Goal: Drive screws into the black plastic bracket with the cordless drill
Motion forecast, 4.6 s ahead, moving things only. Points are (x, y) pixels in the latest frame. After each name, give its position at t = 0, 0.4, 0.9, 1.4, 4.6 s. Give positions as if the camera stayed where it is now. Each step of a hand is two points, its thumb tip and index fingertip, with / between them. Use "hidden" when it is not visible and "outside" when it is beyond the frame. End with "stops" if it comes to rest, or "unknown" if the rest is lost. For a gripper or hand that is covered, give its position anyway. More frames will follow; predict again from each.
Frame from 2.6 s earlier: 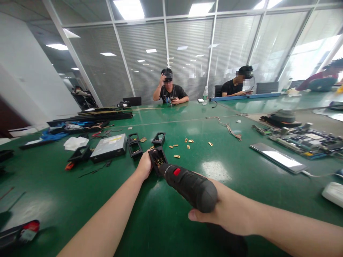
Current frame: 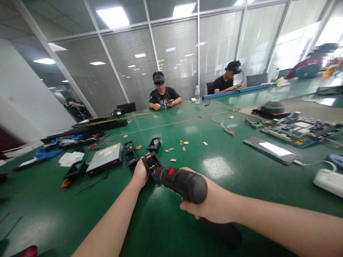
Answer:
right hand: (182, 212)/(173, 178) (181, 211)/(173, 179) (182, 211)/(174, 175) (181, 211)/(174, 178) (183, 228)/(176, 200)

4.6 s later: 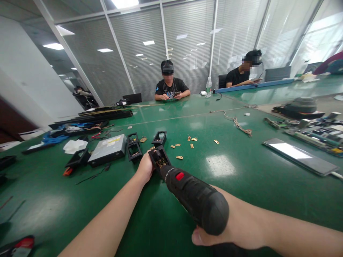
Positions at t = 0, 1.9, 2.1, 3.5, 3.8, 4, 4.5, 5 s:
black cordless drill: (202, 201) (208, 197) stops
right hand: (195, 251)/(185, 209) (219, 254)/(220, 236) (218, 253)/(219, 236) (216, 254)/(218, 237) (219, 256)/(221, 238) (218, 254)/(220, 239) (216, 255)/(218, 240) outside/(207, 235)

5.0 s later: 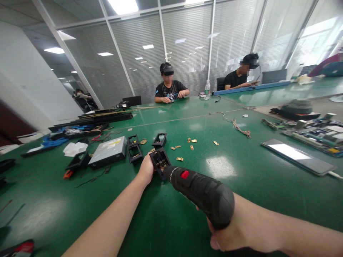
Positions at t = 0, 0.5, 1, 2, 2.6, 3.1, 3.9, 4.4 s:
right hand: outside/(208, 235) (218, 256)/(221, 241) (218, 254)/(220, 234) outside/(216, 236) outside/(215, 233) outside/(214, 232) outside/(216, 236) outside/(218, 237)

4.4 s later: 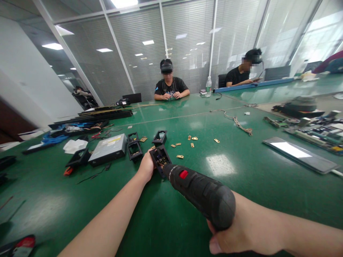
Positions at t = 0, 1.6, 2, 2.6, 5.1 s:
right hand: outside/(218, 234) (234, 215)/(206, 217) (233, 215)/(204, 216) (234, 221)/(208, 220) (219, 223)/(192, 193)

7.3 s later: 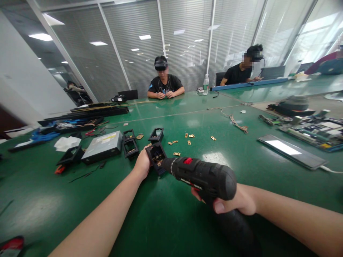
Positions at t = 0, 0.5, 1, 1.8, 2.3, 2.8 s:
black cordless drill: (210, 180) (209, 181) (207, 186) (201, 195) stops
right hand: (216, 220)/(202, 203) (213, 225)/(184, 189) (210, 230)/(206, 213) (213, 248)/(200, 216) unknown

